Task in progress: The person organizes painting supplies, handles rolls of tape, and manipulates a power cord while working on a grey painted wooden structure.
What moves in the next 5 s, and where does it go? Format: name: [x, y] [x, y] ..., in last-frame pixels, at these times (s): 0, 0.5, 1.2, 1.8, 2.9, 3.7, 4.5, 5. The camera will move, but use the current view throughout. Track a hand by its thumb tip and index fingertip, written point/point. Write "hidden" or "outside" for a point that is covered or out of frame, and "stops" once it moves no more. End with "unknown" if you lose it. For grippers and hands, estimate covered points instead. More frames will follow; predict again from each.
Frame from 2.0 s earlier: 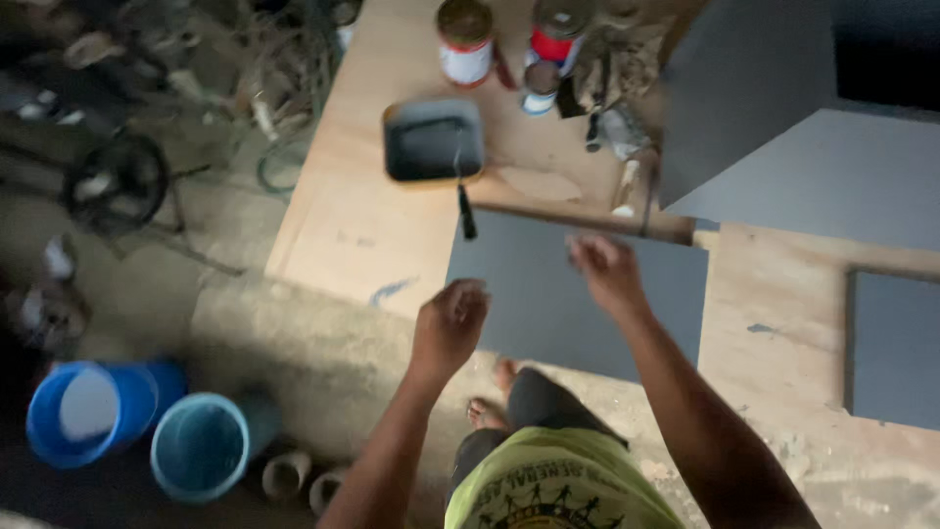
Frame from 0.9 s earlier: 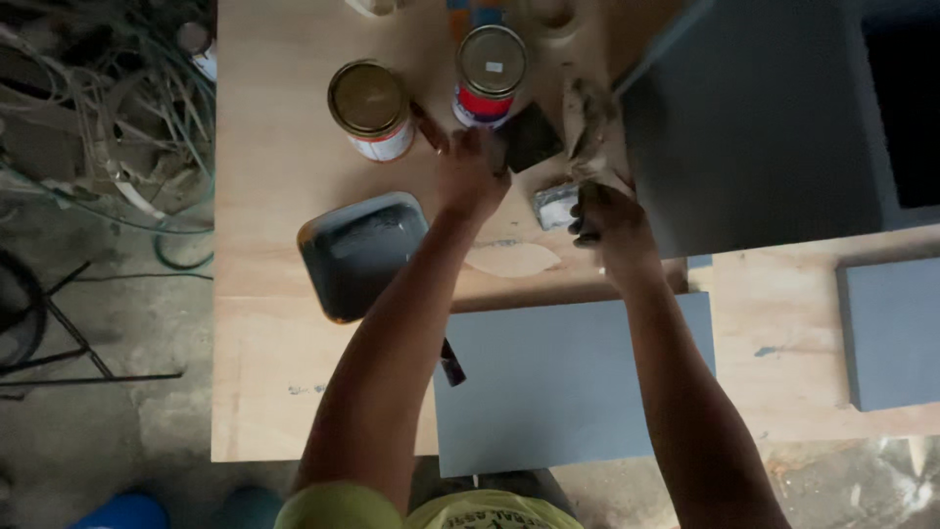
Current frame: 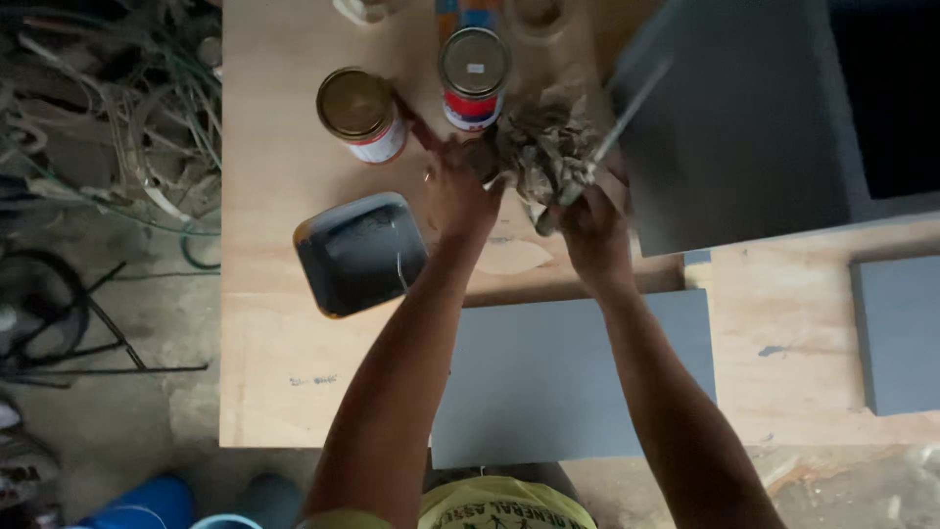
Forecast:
small blue and white can: [480, 162] [483, 196] [485, 198] [492, 200] [491, 203] [482, 200] stops
long screwdriver: [590, 165] [537, 126] [525, 174] [536, 188] [518, 129] [550, 76] [505, 32] [525, 17]
left hand: [503, 186]/[457, 147] [467, 177]/[459, 169] [472, 177]/[467, 189] [479, 177]/[474, 199] [488, 186]/[475, 200] [469, 182]/[468, 187] [451, 83]/[453, 100] [451, 90]/[453, 108]
right hand: [557, 203]/[571, 211] [527, 149]/[538, 154] [503, 198]/[520, 203] [511, 214]/[528, 214] [502, 162]/[522, 168] [527, 106]/[538, 111] [480, 67]/[500, 71] [516, 54]/[520, 63]

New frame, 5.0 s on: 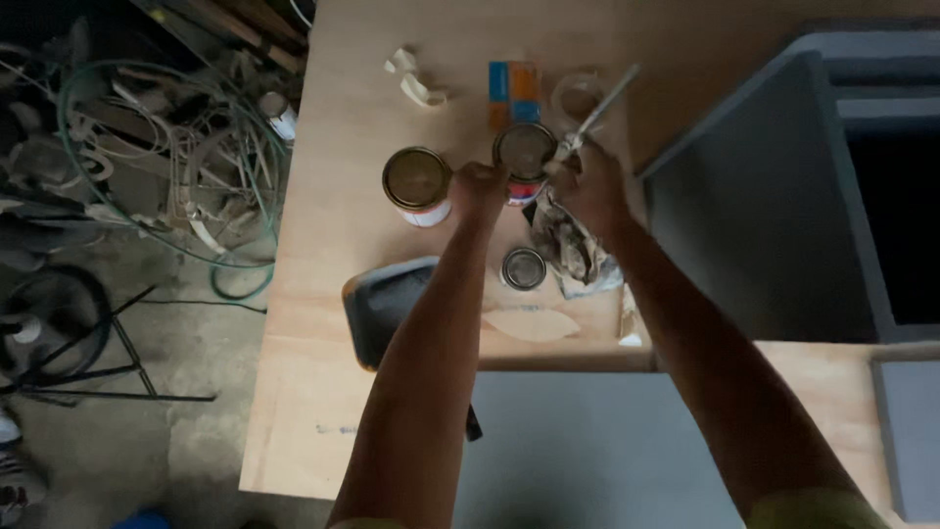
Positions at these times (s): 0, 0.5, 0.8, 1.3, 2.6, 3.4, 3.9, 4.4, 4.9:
small blue and white can: [523, 270] [523, 270] [523, 270] [523, 270] [523, 270] [523, 270] [525, 275] [546, 142] [538, 140]
red, white and blue paint can: [524, 160] [525, 165] [525, 162] [524, 177] [526, 186] [526, 181] [526, 181] [526, 181] [512, 180]
long screwdriver: [585, 129] [627, 74] [590, 51] [529, 83] [552, 192] [514, 281] [490, 320] [533, 293] [525, 281]
left hand: [502, 172]/[502, 187] [504, 166]/[496, 184] [504, 164]/[499, 184] [499, 162]/[498, 172] [505, 212]/[504, 208] [517, 313]/[518, 334] [498, 354]/[479, 363] [545, 326]/[528, 330] [537, 307]/[524, 309]
right hand: [570, 154]/[572, 160] [584, 124]/[579, 128] [566, 82]/[565, 89] [511, 100]/[515, 83] [569, 179]/[570, 177] [522, 332]/[526, 320] [519, 305]/[527, 236] [536, 163]/[577, 84] [503, 185]/[540, 140]

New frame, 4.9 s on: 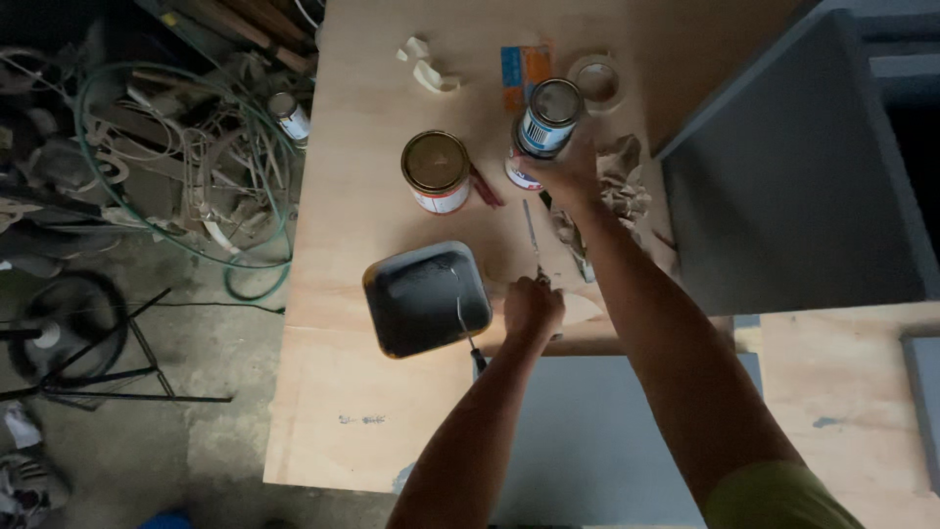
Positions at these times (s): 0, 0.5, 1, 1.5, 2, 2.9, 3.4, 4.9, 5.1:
small blue and white can: [551, 118] [544, 129] [428, 214] [185, 318] [152, 223] [293, 136] [311, 156] [310, 164] [310, 164]
red, white and blue paint can: [526, 159] [520, 164] [387, 271] [135, 358] [112, 234] [273, 134] [298, 157] hidden hidden
long screwdriver: [539, 267] [541, 264] [555, 280] stops
left hand: [552, 293]/[538, 297] [567, 286]/[545, 282] [431, 310]/[425, 305] [118, 454]/[114, 469] [140, 308]/[143, 313] [258, 184]/[263, 187] [278, 175]/[280, 169] [164, 244]/[143, 245] [183, 278]/[178, 277]
right hand: [516, 165]/[553, 118] [507, 171]/[546, 133] [402, 281]/[426, 211] [141, 380]/[181, 319] [109, 256]/[143, 217] [273, 149]/[294, 122] [304, 170]/[309, 148] [203, 263]/[199, 268] [247, 271]/[257, 267]

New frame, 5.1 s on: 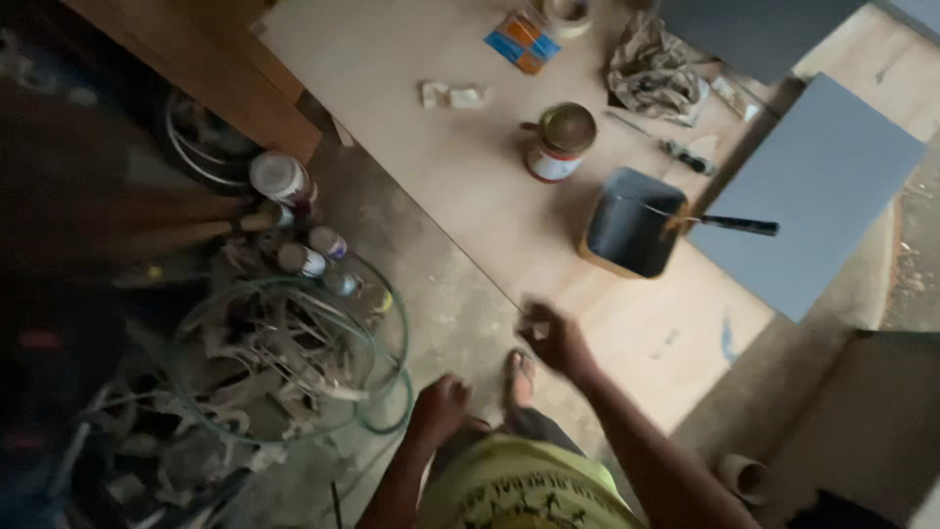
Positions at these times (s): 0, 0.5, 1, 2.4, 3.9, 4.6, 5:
white and orange can with gold lid: [561, 141] [556, 135] [495, 145] [351, 235] hidden hidden hidden
crumpled masking tape scrap: [454, 96] [454, 96] [454, 96] hidden [486, 89] [585, 42] [566, 49]
dark red plastic strip: [529, 126] [529, 126] [529, 126] hidden [542, 147] [589, 98] [570, 106]
left hand: [467, 385]/[454, 393] [536, 283]/[517, 260] [433, 268]/[417, 257] [359, 272]/[356, 275] [474, 100]/[474, 93] [579, 61]/[578, 43] [560, 65]/[560, 56]
right hand: [519, 324]/[520, 315] [534, 157]/[600, 89] [459, 157]/[508, 84] [343, 240]/[343, 216] [562, 125]/[558, 111] [603, 47]/[609, 48] [569, 58]/[567, 71]

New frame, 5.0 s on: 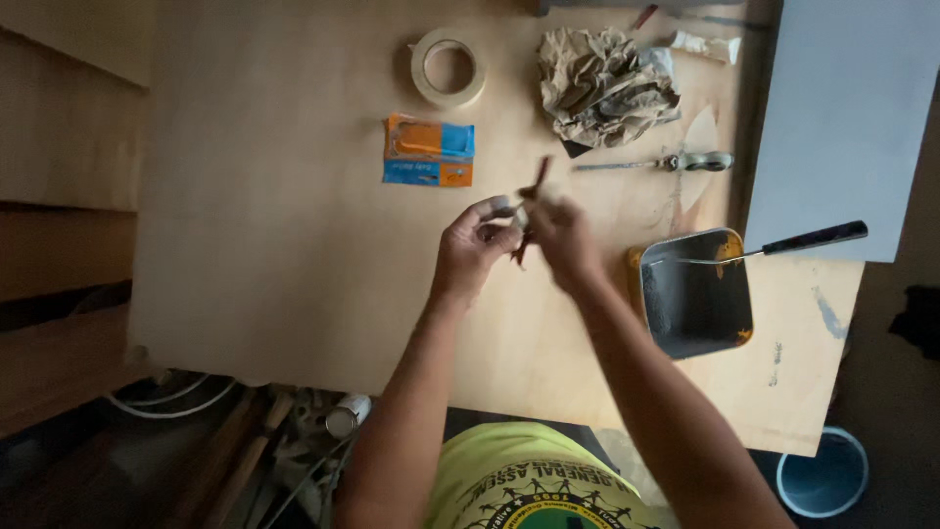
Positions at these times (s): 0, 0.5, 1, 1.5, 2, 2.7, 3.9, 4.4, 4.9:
crumpled brown paper: [605, 85] [605, 85] [605, 85] [605, 85] [624, 98] [546, 107] [559, 246] [528, 233] [537, 276]
crumpled masking tape scrap: [514, 204] [482, 221] [512, 176] hidden hidden hidden hidden hidden hidden
orange and blue plastic packet: [429, 153] [429, 153] [437, 158] [536, 195] [671, 219] [677, 151] [591, 238] [495, 267] [498, 300]
dark red plastic strip: [532, 206] [477, 213] [519, 165] [561, 163] [726, 184] [729, 114] [628, 223] [492, 236] [501, 247]
left hand: [521, 231]/[505, 203] [480, 224]/[464, 218] [429, 151]/[404, 107] [527, 228]/[526, 224] [608, 97]/[611, 49] [525, 117]/[521, 105] [583, 303]/[576, 272] [503, 262]/[496, 265] [508, 264]/[507, 276]
right hand: [518, 199]/[522, 206] [479, 231]/[464, 226] [497, 180]/[503, 181] [501, 198]/[543, 178] [656, 201]/[668, 207] [660, 146]/[678, 150] [601, 240]/[627, 203] [553, 279]/[539, 242] [576, 283]/[571, 248]

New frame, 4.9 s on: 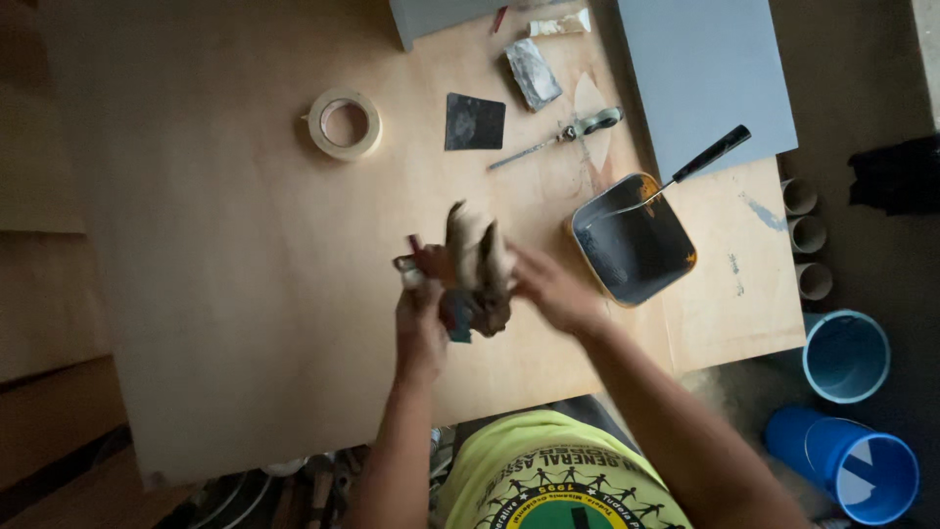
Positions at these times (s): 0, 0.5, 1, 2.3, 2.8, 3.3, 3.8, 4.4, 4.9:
crumpled brown paper: [479, 267] [493, 263] [572, 280] [653, 136] [631, 143] [612, 136] [650, 166] outside outside
thin red strip: [499, 19] [499, 19] [499, 19] [499, 19] [494, 17] [499, 21] [499, 78] [902, 269] hidden
left hand: [434, 265]/[442, 276] [494, 269]/[506, 259] [581, 268]/[594, 281] [511, 99]/[500, 97] [501, 28]/[489, 30] [484, 44]/[478, 50] [480, 125]/[475, 142] [915, 355]/[891, 361] outside
right hand: [503, 260]/[490, 232] [495, 314]/[492, 279] [567, 323]/[619, 258] [652, 172]/[682, 126] [623, 169]/[656, 128] [608, 163]/[648, 116] [656, 204]/[688, 144] outside outside

